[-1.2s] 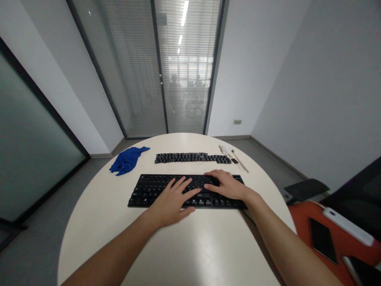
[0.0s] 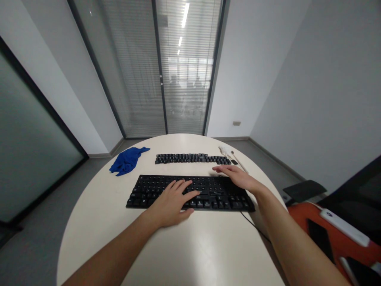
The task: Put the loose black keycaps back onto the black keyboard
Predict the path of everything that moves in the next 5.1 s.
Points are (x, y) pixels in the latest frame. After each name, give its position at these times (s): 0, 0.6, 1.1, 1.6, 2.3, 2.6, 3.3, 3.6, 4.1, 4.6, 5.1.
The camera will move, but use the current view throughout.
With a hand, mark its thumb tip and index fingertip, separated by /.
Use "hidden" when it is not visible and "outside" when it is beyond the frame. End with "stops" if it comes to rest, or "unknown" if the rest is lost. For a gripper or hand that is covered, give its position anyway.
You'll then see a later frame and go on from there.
black keyboard: (189, 192) (174, 193) (169, 193) stops
small black keycap: hidden hidden hidden (219, 162) (224, 167) (221, 169) (208, 187) (210, 188) stops
left hand: (191, 209)/(200, 193) (191, 203)/(189, 183) (192, 204)/(192, 184) (192, 204)/(192, 184) (192, 204)/(192, 184) (192, 204)/(192, 184) (192, 204)/(193, 184) (192, 204)/(193, 184) (195, 207)/(202, 187) (209, 205)/(211, 193) (206, 203)/(209, 192)
right hand: (218, 166)/(212, 169) (212, 196)/(203, 183) (213, 168)/(208, 165) (221, 165)/(219, 161) (226, 168)/(226, 167) (221, 170)/(222, 171) (211, 190)/(208, 189) (214, 190)/(210, 188) (213, 191)/(210, 189) (212, 191)/(209, 189) (210, 192)/(208, 191)

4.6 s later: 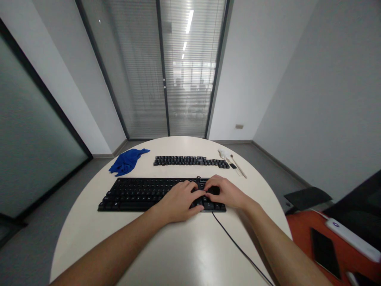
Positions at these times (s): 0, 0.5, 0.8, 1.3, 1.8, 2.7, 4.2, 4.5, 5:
small black keycap: hidden hidden hidden hidden hidden (219, 169) (208, 184) (209, 185) (208, 189)
right hand: (207, 194)/(204, 193) (205, 195)/(203, 194) (206, 188)/(203, 180) (205, 191)/(205, 175) (205, 192)/(204, 176) (219, 174)/(217, 166) (211, 187)/(205, 182) (211, 185)/(205, 184) (209, 188)/(204, 189)

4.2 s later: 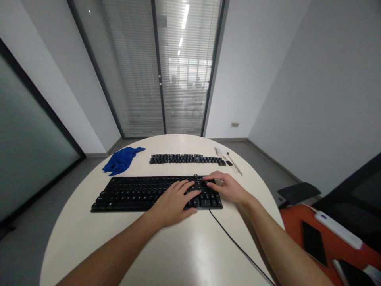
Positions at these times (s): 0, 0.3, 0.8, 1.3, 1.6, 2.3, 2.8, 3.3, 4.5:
small black keycap: (205, 182) (206, 183) (205, 187) (205, 187) (205, 188) (206, 189) (206, 190) stops
right hand: (208, 184)/(203, 179) (208, 182)/(202, 181) (206, 186)/(202, 186) (207, 188)/(203, 185) (207, 190)/(202, 187) (208, 191)/(203, 187) (207, 193)/(203, 189) (207, 186)/(203, 175) (208, 191)/(202, 175)

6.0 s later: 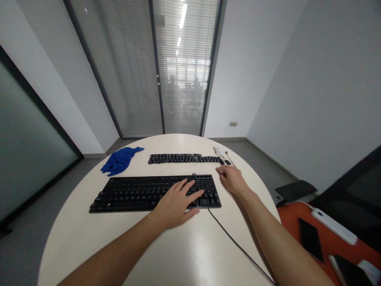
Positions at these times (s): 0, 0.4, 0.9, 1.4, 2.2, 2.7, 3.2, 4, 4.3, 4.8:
small black keycap: (221, 173) (220, 173) (215, 175) (210, 187) stops
right hand: (222, 173)/(216, 170) (220, 175)/(214, 170) (215, 176)/(212, 174) (210, 189)/(208, 187) (209, 189)/(206, 189) (210, 188)/(206, 188) (210, 189)/(209, 190) (210, 186)/(207, 188) (211, 188)/(207, 189) (209, 185)/(209, 188)

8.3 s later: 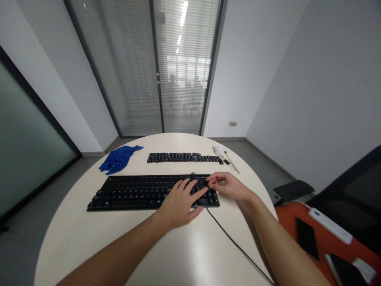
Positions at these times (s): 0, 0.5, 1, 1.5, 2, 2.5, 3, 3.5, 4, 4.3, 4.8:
small black keycap: (208, 183) (209, 188) (210, 189) (210, 190) (210, 190) (210, 190) (210, 190) hidden hidden hidden hidden
small black keycap: (221, 162) (221, 162) (221, 162) (221, 163) (221, 163) (223, 169) (212, 177) (211, 182) stops
right hand: (209, 185)/(206, 182) (208, 185)/(203, 174) (207, 186)/(203, 174) (218, 169)/(217, 164) (217, 169)/(218, 163) (221, 169)/(223, 167) (210, 178)/(211, 179) (210, 182)/(212, 185) (213, 189)/(214, 186) (214, 190)/(210, 183) (216, 190)/(211, 184)

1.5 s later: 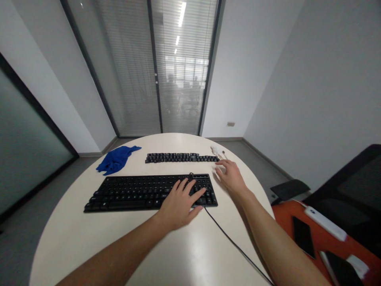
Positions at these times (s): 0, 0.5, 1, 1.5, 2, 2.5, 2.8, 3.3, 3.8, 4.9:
small black keycap: (219, 162) (219, 163) (221, 169) (211, 176) (210, 182) (210, 185) stops
right hand: (216, 169)/(215, 164) (216, 169)/(216, 163) (219, 169)/(221, 166) (209, 178)/(209, 179) (208, 182)/(210, 184) (211, 189)/(212, 185) (212, 190)/(209, 182) (215, 190)/(209, 184) (212, 191)/(208, 183) (210, 189)/(207, 182)

